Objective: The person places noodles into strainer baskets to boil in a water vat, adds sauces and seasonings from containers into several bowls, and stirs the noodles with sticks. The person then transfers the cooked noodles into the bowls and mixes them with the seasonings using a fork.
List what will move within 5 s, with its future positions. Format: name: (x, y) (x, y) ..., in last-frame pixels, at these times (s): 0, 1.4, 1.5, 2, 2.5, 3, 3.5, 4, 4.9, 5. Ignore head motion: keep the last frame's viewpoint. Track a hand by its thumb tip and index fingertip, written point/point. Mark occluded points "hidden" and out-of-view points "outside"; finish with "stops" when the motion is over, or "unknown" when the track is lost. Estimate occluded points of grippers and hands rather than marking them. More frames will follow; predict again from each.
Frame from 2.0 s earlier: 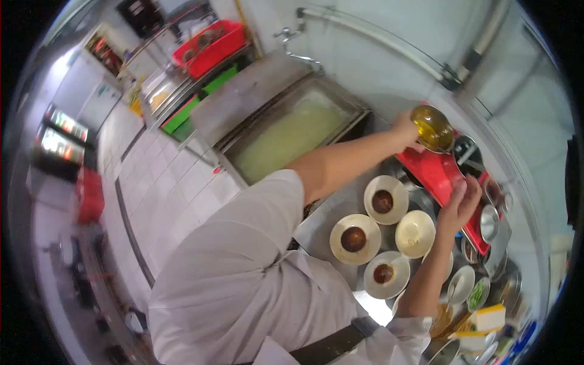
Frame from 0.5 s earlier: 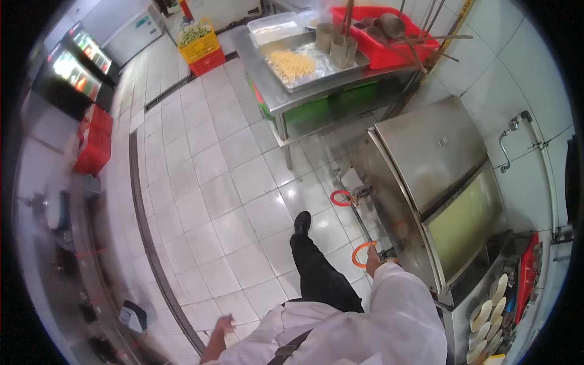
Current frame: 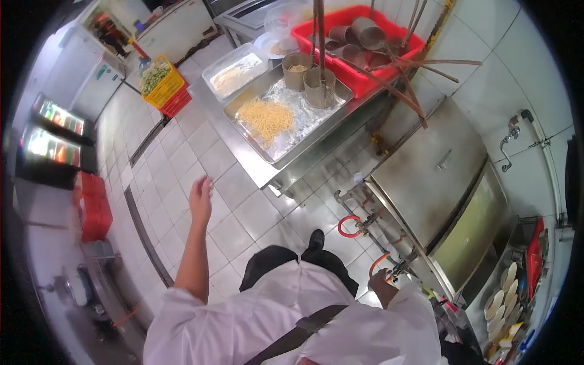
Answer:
long-handled strainer basket: (319, 88) (319, 88) (319, 88) (320, 89) (310, 103) (299, 81) (288, 70) (311, 88) (367, 216) (409, 269)
long-handled strainer basket: (297, 70) (297, 70) (297, 70) (297, 70) (297, 70) (297, 70) (297, 70) (295, 75) (376, 135) (420, 200)
handful of raw yellow noodles: (266, 119) (285, 119) (270, 120) (267, 135) (275, 139) (294, 68) (268, 49) (300, 76) (372, 225) (417, 281)
left hand: (208, 181)/(209, 176) (254, 97)/(266, 93) (256, 85)/(266, 82) (351, 33)/(364, 48) (351, 34)/(343, 54) (326, 6)/(327, 30) (296, 2)/(305, 4) (329, 27)/(325, 44) (521, 159)/(481, 158) (543, 225)/(513, 218)
right hand: (366, 282)/(374, 277) (269, 113)/(291, 106) (254, 120)/(273, 108) (256, 133)/(269, 119) (258, 132)/(274, 122) (280, 68)/(290, 50) (287, 103)/(303, 91) (278, 113)/(279, 112) (362, 316)/(363, 312) (384, 331)/(385, 327)

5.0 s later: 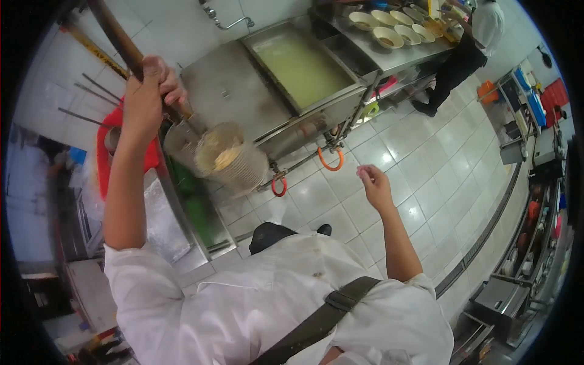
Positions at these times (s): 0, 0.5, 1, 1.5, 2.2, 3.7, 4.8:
long-handled strainer basket: (232, 160) (323, 60) (329, 69) (338, 62) (342, 68) (342, 68) (336, 71)
long-handled strainer basket: (185, 146) (314, 55) (322, 61) (329, 51) (330, 41) (316, 78) (311, 68)
handful of raw yellow noodles: (226, 157) (330, 52) (339, 57) (348, 45) hidden hidden hidden
long metal chopsticks: hidden (361, 67) (344, 35) (385, 48) (362, 50) (343, 62) (334, 72)
left hand: (152, 51)/(161, 79) (300, 23)/(301, 29) (314, 37)/(315, 44) (314, 24)/(315, 29) (306, 13)/(307, 28) (301, 63)/(304, 65) (298, 54)/(304, 64)
right hand: (360, 169)/(357, 167) (372, 76)/(376, 75) (345, 32)/(344, 35) (389, 45)/(387, 50) (361, 45)/(365, 50) (340, 56)/(344, 64) (334, 68)/(334, 71)

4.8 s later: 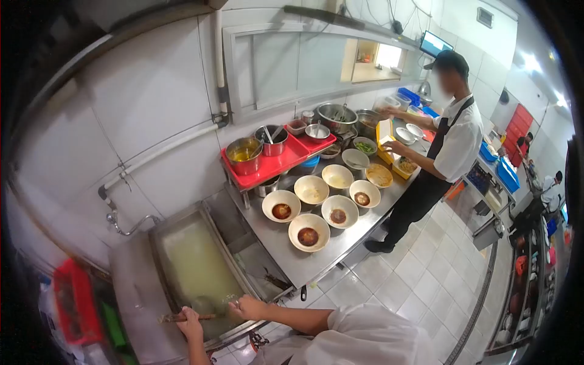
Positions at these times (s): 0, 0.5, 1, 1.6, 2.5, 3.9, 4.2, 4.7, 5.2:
long metal chopsticks: (234, 302) (238, 310) (244, 300) (209, 287) (208, 296) (205, 289) (211, 289) (206, 280) (206, 284)
left hand: (182, 303)/(190, 314) (180, 304)/(189, 316) (182, 303)/(191, 315) (195, 303)/(198, 314) (178, 316)/(186, 329) (182, 302)/(189, 315) (182, 302)/(190, 315) (184, 298)/(190, 312) (184, 295)/(190, 309)
right hand: (231, 302)/(235, 300) (234, 308)/(234, 304) (233, 302)/(237, 301) (199, 286)/(204, 287) (199, 299)/(201, 299) (195, 292)/(197, 292) (201, 288)/(204, 289) (198, 283)/(203, 283) (199, 287)/(200, 287)

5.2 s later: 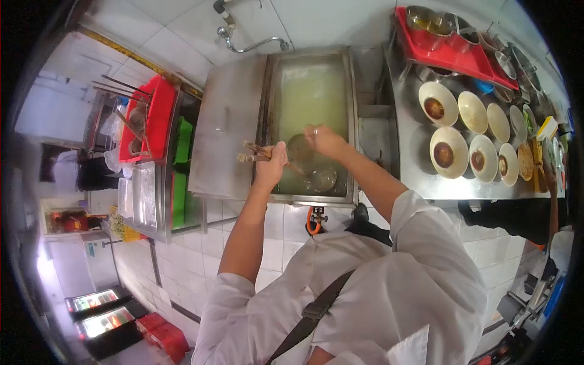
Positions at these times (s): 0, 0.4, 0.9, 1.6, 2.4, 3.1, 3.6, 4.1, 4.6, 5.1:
steel pot of yellow oil: (426, 25) (426, 25) (426, 25) (426, 25) (426, 25) (426, 25) (426, 25) (426, 25) (424, 30) (457, 33)
long-handled strainer basket: (322, 178) (322, 179) (325, 174) (323, 165) stops
long metal chopsticks: (312, 136) (343, 166) (334, 164) (358, 181) (379, 207) (395, 187) (395, 179) (395, 171) stops
metal oil spoon: hidden hidden hidden hidden hidden hidden (480, 31) (455, 26) (450, 26) (445, 21)
left hand: (281, 138)/(278, 157) (284, 142)/(281, 160) (288, 143)/(287, 159) (287, 117)/(286, 133) (309, 212)/(311, 217) (309, 211)/(314, 216) (412, 238)/(399, 253) (441, 40)/(421, 35) (410, 21)/(407, 19) (445, 21)/(449, 22)
right hand: (302, 135)/(303, 135) (328, 168)/(328, 167) (325, 179)/(327, 177) (361, 187)/(365, 189) (381, 211)/(374, 206) (407, 218)/(400, 212) (518, 108)/(518, 100) (442, 23)/(440, 13) (445, 19)/(443, 17) (474, 19)/(470, 17)

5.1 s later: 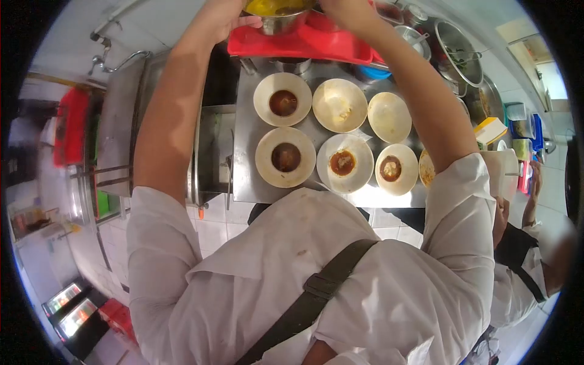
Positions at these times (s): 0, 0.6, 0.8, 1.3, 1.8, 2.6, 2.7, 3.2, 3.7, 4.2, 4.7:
steel pot of yellow oil: (278, 13) (260, 4) (266, 1) stops
steel pot of dark sauce: (333, 4) (333, 4) (333, 4) (333, 4) (334, 5) (310, 54) (314, 64) (301, 94) (285, 101) (339, 100) (361, 101)
small metal sauce ladle: outside outside outside outside outside (339, 57) (337, 65) (355, 83) (345, 124) (347, 111) (404, 118)
left hand: (256, 3)/(269, 1) (240, 6)/outside (249, 3)/outside (325, 9)/(309, 12) (331, 10)/outside (301, 75)/(282, 46) (304, 88)/(284, 57) (297, 113)/(278, 92) (282, 121)/(257, 101) (332, 120)/(312, 92) (354, 114)/(341, 90)
right hand: outside (369, 133)/(369, 134) (400, 108)/(401, 109) (376, 17)/(379, 19) (372, 0)/outside (370, 35)/(356, 46) (377, 43)/(362, 53) (401, 67)/(388, 74) (363, 155)/(356, 150) (378, 100)/(365, 109) (435, 127)/(429, 126)

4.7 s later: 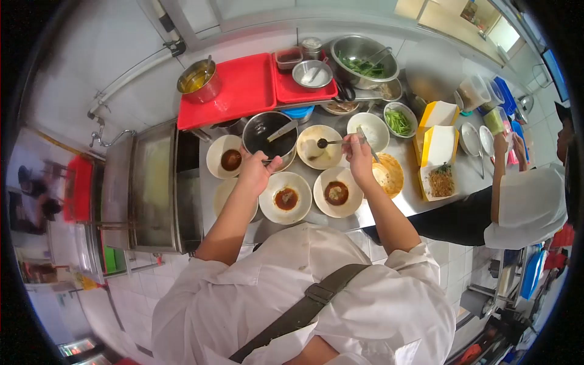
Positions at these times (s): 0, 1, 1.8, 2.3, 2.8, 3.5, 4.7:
steel pot of dark sauce: (270, 140) (256, 123) (244, 74) stops
small metal sauce ladle: (332, 142) (274, 130) hidden hidden hidden hidden hidden
small steel bowl of white seasoning: (312, 75) (312, 75) (307, 77) (267, 130) (255, 153) (252, 151) (288, 140)
small seasoning spoon: (317, 70) (317, 70) (307, 69) (265, 120) (258, 154) (260, 147) (319, 134)
left hand: (266, 152)/(254, 137) (244, 142)/(238, 123) (238, 79)/(241, 77) (254, 124)/(268, 124) (244, 151)/(248, 139) (240, 152)/(241, 139) (275, 137)/(276, 123)
right hand: (351, 137)/(346, 138) (318, 88)/(319, 91) (324, 75)/(329, 86) (287, 120)/(289, 127) (263, 154)/(260, 151) (267, 142)/(265, 145) (329, 127)/(327, 130)

